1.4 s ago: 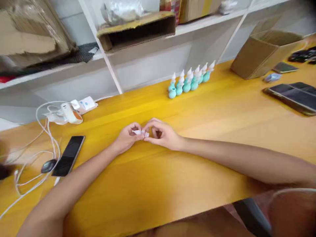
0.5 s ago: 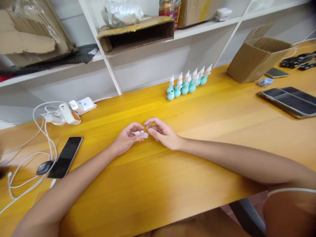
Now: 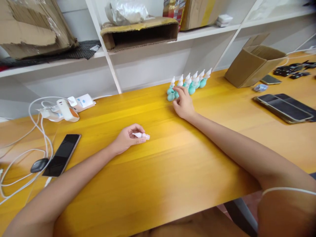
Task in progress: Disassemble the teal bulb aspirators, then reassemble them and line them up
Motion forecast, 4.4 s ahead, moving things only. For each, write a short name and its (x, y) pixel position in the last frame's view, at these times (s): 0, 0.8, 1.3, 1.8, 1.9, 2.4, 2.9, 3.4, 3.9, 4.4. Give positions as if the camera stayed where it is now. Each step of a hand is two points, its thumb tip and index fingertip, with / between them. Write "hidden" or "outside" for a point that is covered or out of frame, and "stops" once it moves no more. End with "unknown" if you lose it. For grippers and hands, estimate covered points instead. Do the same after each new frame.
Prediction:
teal aspirator bulb: (171, 97) (171, 97) (170, 95) (157, 117) (160, 116) (160, 127) (158, 135) (156, 137) (157, 136) (159, 141)
left hand: (147, 141)/(142, 133) (146, 137)/(142, 133) (146, 136)/(142, 132) (144, 131)/(141, 129) (144, 131)/(141, 130) (146, 135)/(141, 131) (148, 139)/(141, 135) (149, 137)/(141, 135) (148, 138)/(145, 136) (151, 142)/(144, 142)
right hand: (175, 101)/(171, 89) (170, 105)/(167, 94) (169, 104)/(165, 94) (152, 119)/(152, 113) (153, 117)/(155, 114) (157, 114)/(158, 126) (153, 123)/(156, 136) (153, 134)/(154, 142) (153, 145)/(156, 140) (155, 144)/(159, 144)

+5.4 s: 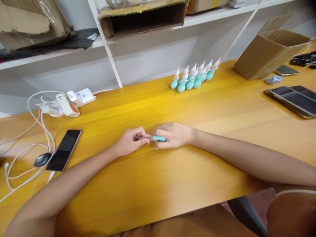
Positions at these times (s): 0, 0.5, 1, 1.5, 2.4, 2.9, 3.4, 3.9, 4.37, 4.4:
teal aspirator bulb: (159, 138) (157, 136) (158, 135) (157, 132) (157, 136) (158, 136) (156, 130) (142, 123) (171, 81) (176, 78)
white pointed nozzle tip: hidden hidden hidden hidden hidden hidden (143, 132) (132, 122) (182, 64) (191, 60)
clear plastic collar: (151, 138) (149, 135) (149, 135) (148, 133) (149, 136) (150, 136) (148, 131) (138, 123) (178, 72) (178, 72)
left hand: (151, 140)/(146, 141) (151, 137)/(143, 137) (151, 137)/(144, 137) (148, 136)/(144, 138) (149, 141)/(151, 142) (146, 141)/(150, 141) (144, 134)/(145, 131) (139, 125)/(131, 121) (135, 121)/(134, 119) (136, 121)/(135, 119)
right hand: (154, 144)/(157, 140) (150, 144)/(155, 140) (153, 141)/(154, 136) (152, 132)/(149, 125) (152, 125)/(147, 131) (150, 122)/(147, 132) (153, 117)/(149, 131) (150, 141)/(142, 131) (176, 91)/(167, 83) (181, 87)/(173, 78)

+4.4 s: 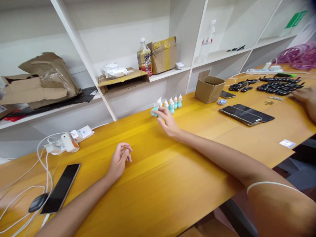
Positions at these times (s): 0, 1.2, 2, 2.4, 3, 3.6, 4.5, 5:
teal aspirator bulb: (154, 113) (177, 107) (177, 110) (177, 109) (177, 108) (178, 109) (183, 106) (173, 110)
white pointed nozzle tip: (159, 102) hidden hidden hidden hidden hidden (189, 101) (175, 102)
clear plastic collar: (154, 110) hidden hidden hidden hidden hidden (187, 104) (176, 117)
left hand: (129, 148)/(128, 147) (134, 154)/(135, 152) (135, 156)/(136, 153) stops
right hand: (158, 118)/(152, 112) (173, 113)/(173, 110) (173, 113)/(173, 110) (174, 112)/(174, 108) (177, 108)/(177, 101) (179, 110)/(183, 102) (179, 108)/(180, 106) (167, 111)/(172, 110)

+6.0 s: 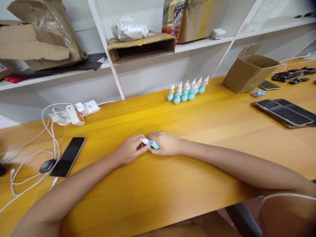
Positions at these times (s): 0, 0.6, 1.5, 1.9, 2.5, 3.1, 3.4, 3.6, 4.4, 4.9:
teal aspirator bulb: (155, 145) (154, 145) (156, 145) (156, 144) (155, 143) (155, 142) (155, 142) (157, 137) (159, 138) (159, 142)
white pointed nozzle tip: (145, 141) (144, 140) (145, 141) (145, 139) (145, 137) (144, 135) (144, 135) (146, 131) (147, 136) (146, 142)
clear plastic collar: (149, 143) (150, 142) (151, 143) (151, 141) (150, 140) (150, 138) (150, 138) (151, 134) (153, 137) (152, 142)
left hand: (150, 147)/(146, 148) (150, 148)/(148, 147) (149, 147)/(149, 148) (146, 146)/(148, 148) (148, 144)/(146, 147) (148, 142)/(144, 143) (145, 142)/(143, 143) (145, 142)/(145, 142) (147, 143)/(144, 137) (149, 144)/(148, 141)
right hand: (148, 149)/(151, 145) (149, 150)/(152, 147) (150, 149)/(155, 148) (151, 148)/(155, 147) (150, 147)/(155, 146) (149, 145)/(153, 144) (149, 145)/(153, 144) (151, 141)/(155, 140) (154, 143)/(158, 142) (156, 146)/(159, 146)

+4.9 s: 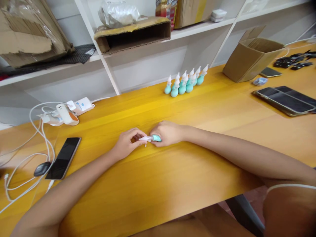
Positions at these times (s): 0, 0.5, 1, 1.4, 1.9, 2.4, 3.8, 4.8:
white pointed nozzle tip: (144, 139) (142, 137) (136, 134) hidden hidden hidden hidden (133, 138)
clear plastic collar: (150, 138) (151, 138) (152, 132) (152, 133) (152, 133) (152, 133) (147, 141) (137, 137)
left hand: (146, 141)/(145, 138) (145, 140)/(143, 138) (138, 133)/(140, 138) (143, 140)/(142, 145) (143, 144)/(144, 146) (144, 145)/(144, 146) (148, 145)/(146, 141) (137, 130)/(137, 141)
right hand: (154, 143)/(157, 142) (153, 144)/(158, 142) (152, 140)/(157, 138) (152, 140)/(157, 138) (152, 140)/(156, 138) (152, 140)/(156, 138) (150, 143)/(152, 141) (146, 147)/(147, 143)

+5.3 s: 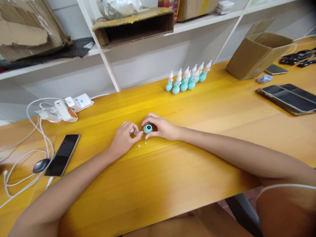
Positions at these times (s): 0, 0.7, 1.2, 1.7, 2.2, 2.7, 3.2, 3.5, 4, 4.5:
teal aspirator with white nozzle: (176, 87) (176, 87) (176, 87) (176, 87) (176, 87) (176, 87) (176, 87) (178, 84) (159, 103) (151, 120)
left hand: (141, 131)/(136, 133) (143, 134)/(140, 133) (142, 135)/(141, 133) (140, 131)/(140, 127) (131, 128)/(136, 126) (133, 138)/(135, 133) (133, 137)/(135, 133) (133, 139)/(135, 133) (130, 136)/(130, 129) (136, 140)/(139, 130)
right hand: (144, 139)/(142, 127) (144, 139)/(142, 129) (144, 139)/(143, 129) (144, 139)/(142, 127) (144, 138)/(142, 128) (146, 138)/(144, 122) (187, 76)/(178, 74) (181, 81)/(175, 81) (159, 90)/(159, 91) (150, 107)/(151, 109)

